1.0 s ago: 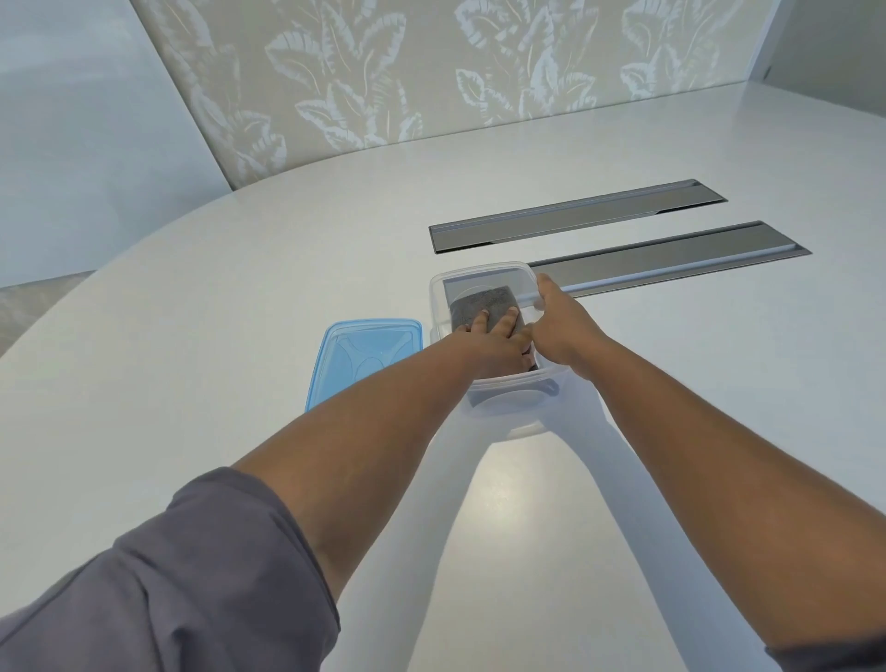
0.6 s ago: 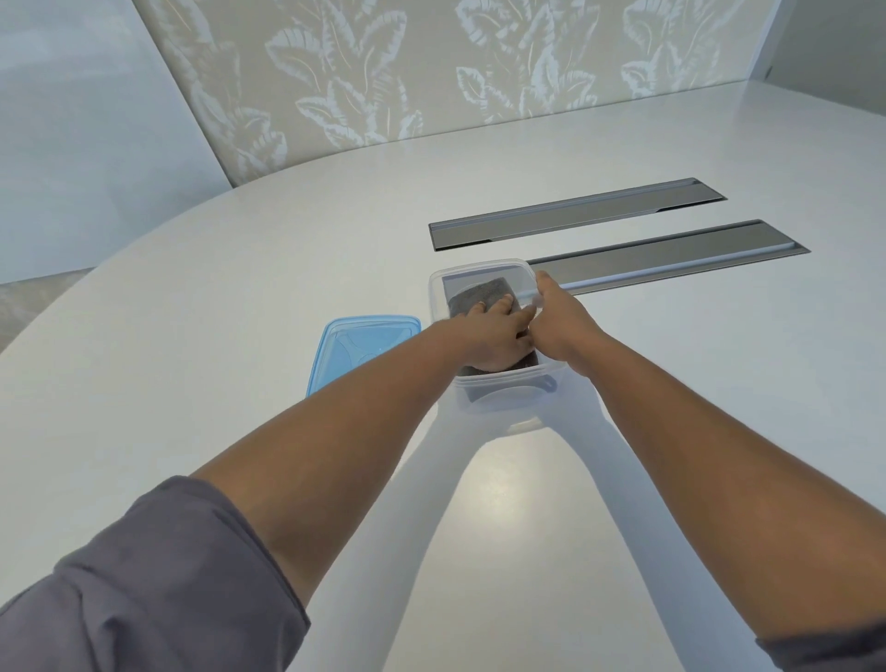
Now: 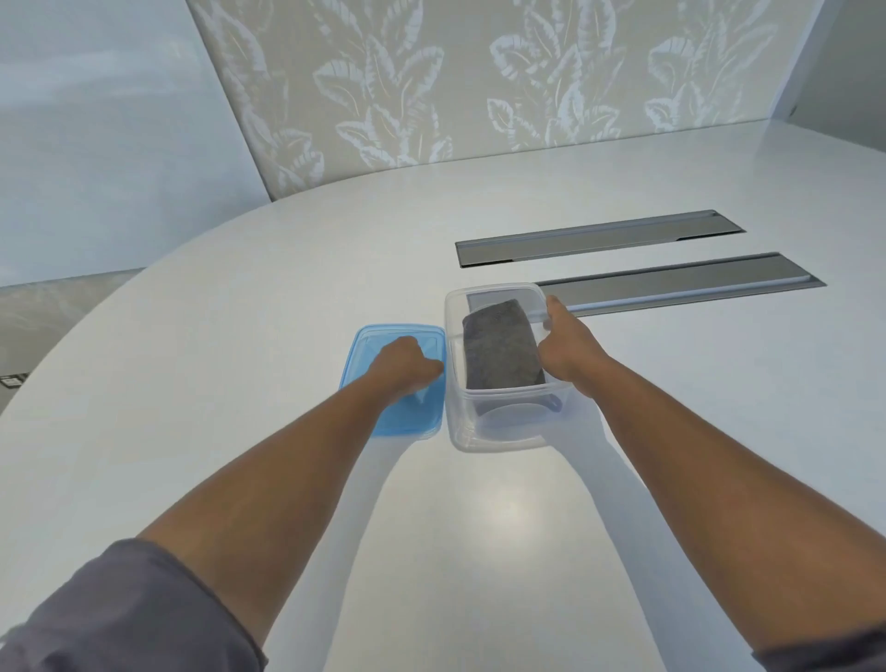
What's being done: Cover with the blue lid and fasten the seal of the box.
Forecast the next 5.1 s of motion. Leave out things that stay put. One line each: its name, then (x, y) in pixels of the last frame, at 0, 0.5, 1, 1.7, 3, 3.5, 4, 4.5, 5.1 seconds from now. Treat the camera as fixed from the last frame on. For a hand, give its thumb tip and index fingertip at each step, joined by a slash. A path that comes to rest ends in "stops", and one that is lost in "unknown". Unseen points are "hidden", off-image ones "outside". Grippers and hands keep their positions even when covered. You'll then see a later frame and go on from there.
blue plastic lid: (393, 380) (388, 379) (383, 345) (491, 276) (499, 335) (497, 343) (498, 345) (493, 349) (494, 351)
left hand: (435, 364)/(416, 362) (444, 389)/(422, 392) (409, 295)/(382, 308) (445, 250)/(447, 258) (454, 336)/(467, 327) (451, 329)/(468, 322) (452, 333)/(449, 323) (449, 340)/(462, 329) (457, 336)/(449, 321)
right hand: (537, 346)/(548, 297) (542, 351)/(551, 300) (544, 349)/(547, 301) (537, 258)/(520, 291) (530, 314)/(527, 318) (531, 322)/(537, 306) (511, 342)/(524, 319) (508, 340)/(531, 316) (497, 344)/(531, 313)

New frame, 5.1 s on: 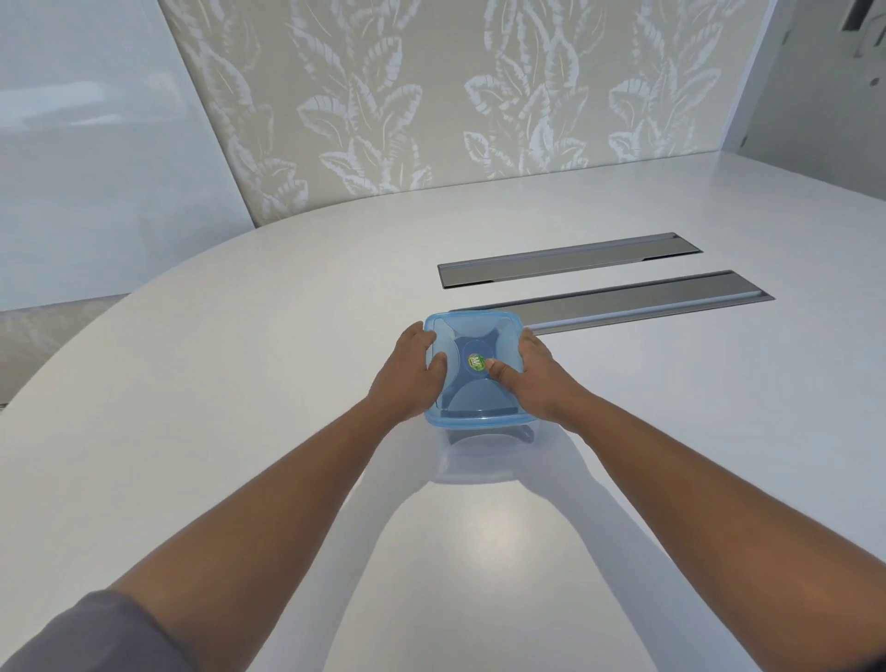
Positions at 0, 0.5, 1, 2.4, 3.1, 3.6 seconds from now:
left hand: (442, 352)/(434, 339) (474, 340)/(444, 309) (471, 341)/(444, 313) (424, 311)/(427, 336) (448, 331)/(440, 328) (441, 345)/(430, 327)
right hand: (480, 358)/(511, 329) (481, 362)/(517, 329) (483, 335)/(502, 312) (482, 337)/(502, 310) (479, 338)/(502, 326) (495, 355)/(504, 326)

